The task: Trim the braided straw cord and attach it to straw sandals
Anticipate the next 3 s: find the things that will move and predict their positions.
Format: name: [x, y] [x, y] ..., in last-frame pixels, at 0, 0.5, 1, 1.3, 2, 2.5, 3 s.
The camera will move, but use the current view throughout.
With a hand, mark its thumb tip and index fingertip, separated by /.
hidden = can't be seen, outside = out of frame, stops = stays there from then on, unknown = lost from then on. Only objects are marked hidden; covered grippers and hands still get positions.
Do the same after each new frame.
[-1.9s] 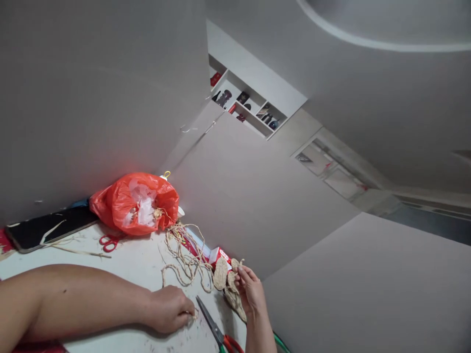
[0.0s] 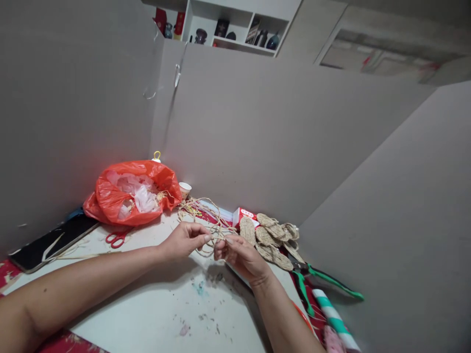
left hand: [214, 238]/[211, 244] [212, 234]/[211, 238] [214, 242]/[212, 245] [212, 235]/[209, 237] [204, 246]/[210, 247] [210, 256]/[219, 250] [211, 238]/[215, 238]
right hand: [227, 240]/[219, 248] [222, 242]/[217, 242] [215, 243]/[210, 243] [222, 233]/[219, 230] [209, 245]/[206, 249] [222, 242]/[221, 250] [216, 238]/[216, 227]

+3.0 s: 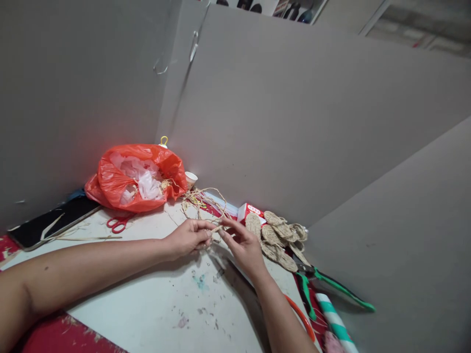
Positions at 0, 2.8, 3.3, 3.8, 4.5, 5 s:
braided straw cord: [216, 231] [224, 227] [225, 229] [222, 233] [216, 236] [215, 237]
right hand: [221, 231]/[222, 221] [255, 216]/[249, 216] [254, 218]/[247, 218] [252, 220]/[247, 219] [226, 233]/[223, 230] [221, 239]/[225, 238]

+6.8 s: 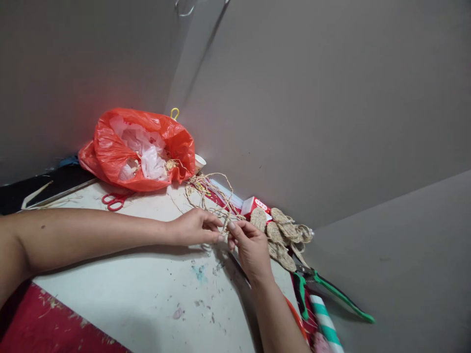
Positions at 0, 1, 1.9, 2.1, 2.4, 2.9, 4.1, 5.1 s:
braided straw cord: [224, 229] [228, 233] [219, 233] [215, 237] [212, 241] [213, 239] [200, 241] [197, 231]
pair of plain straw sandals: [281, 255] [281, 255] [281, 255] [281, 255] [281, 255] [281, 255] hidden [225, 233]
left hand: [224, 239]/[228, 238] [229, 231]/[228, 237] [222, 236]/[218, 242] [221, 239]/[219, 240] [226, 242]/[221, 242] [228, 238]/[220, 239] [222, 236]/[214, 239] [221, 216]/[214, 221]
right hand: [230, 224]/[231, 231] [238, 225]/[233, 227] [225, 225]/[222, 226] [225, 226]/[222, 228] [227, 226]/[225, 229] [230, 223]/[227, 227] unknown

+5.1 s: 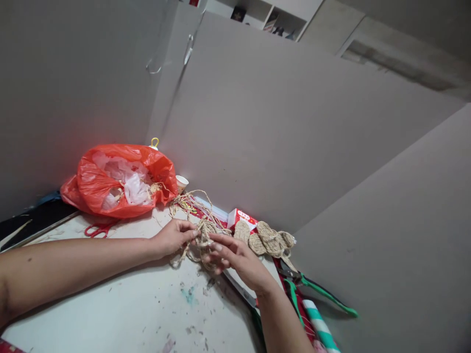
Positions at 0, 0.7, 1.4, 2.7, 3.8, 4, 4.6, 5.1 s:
pair of plain straw sandals: [208, 249] [206, 242] [205, 244] [216, 228] stops
right hand: [217, 244]/[208, 236] [235, 238]/[235, 228] [213, 241]/[215, 251] [215, 239]/[214, 234] [214, 241]/[214, 234] [214, 240]/[214, 236] [210, 243]/[210, 242] [213, 241]/[213, 239]

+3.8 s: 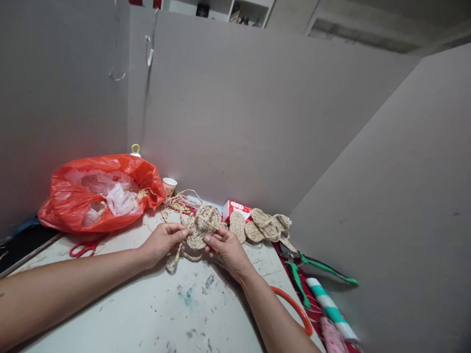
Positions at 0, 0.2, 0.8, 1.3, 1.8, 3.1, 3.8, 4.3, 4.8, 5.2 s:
pair of plain straw sandals: [204, 227] [204, 227] [205, 226] [206, 225] [207, 224] [225, 215] [222, 214] [223, 215] [226, 219] [225, 220]
right hand: [204, 239]/[205, 233] [204, 238]/[205, 234] [201, 242]/[202, 241] [203, 240]/[204, 237] [205, 238]/[205, 237] [220, 228]/[222, 228] [217, 228]/[219, 230] [218, 226]/[222, 231] [221, 229]/[222, 227] [221, 229]/[222, 227]

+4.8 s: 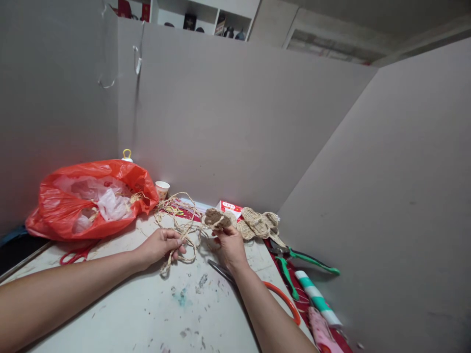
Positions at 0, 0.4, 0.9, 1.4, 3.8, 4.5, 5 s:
straw sandals with pink decoration: [258, 226] [258, 226] [258, 226] [258, 226] [260, 227] [269, 226] [261, 240]
right hand: [213, 229]/[214, 227] [213, 229]/[214, 228] [219, 222]/[221, 228] [217, 223]/[217, 225] [260, 225]/[261, 226] [278, 240]/[274, 236] [272, 242]/[274, 241]

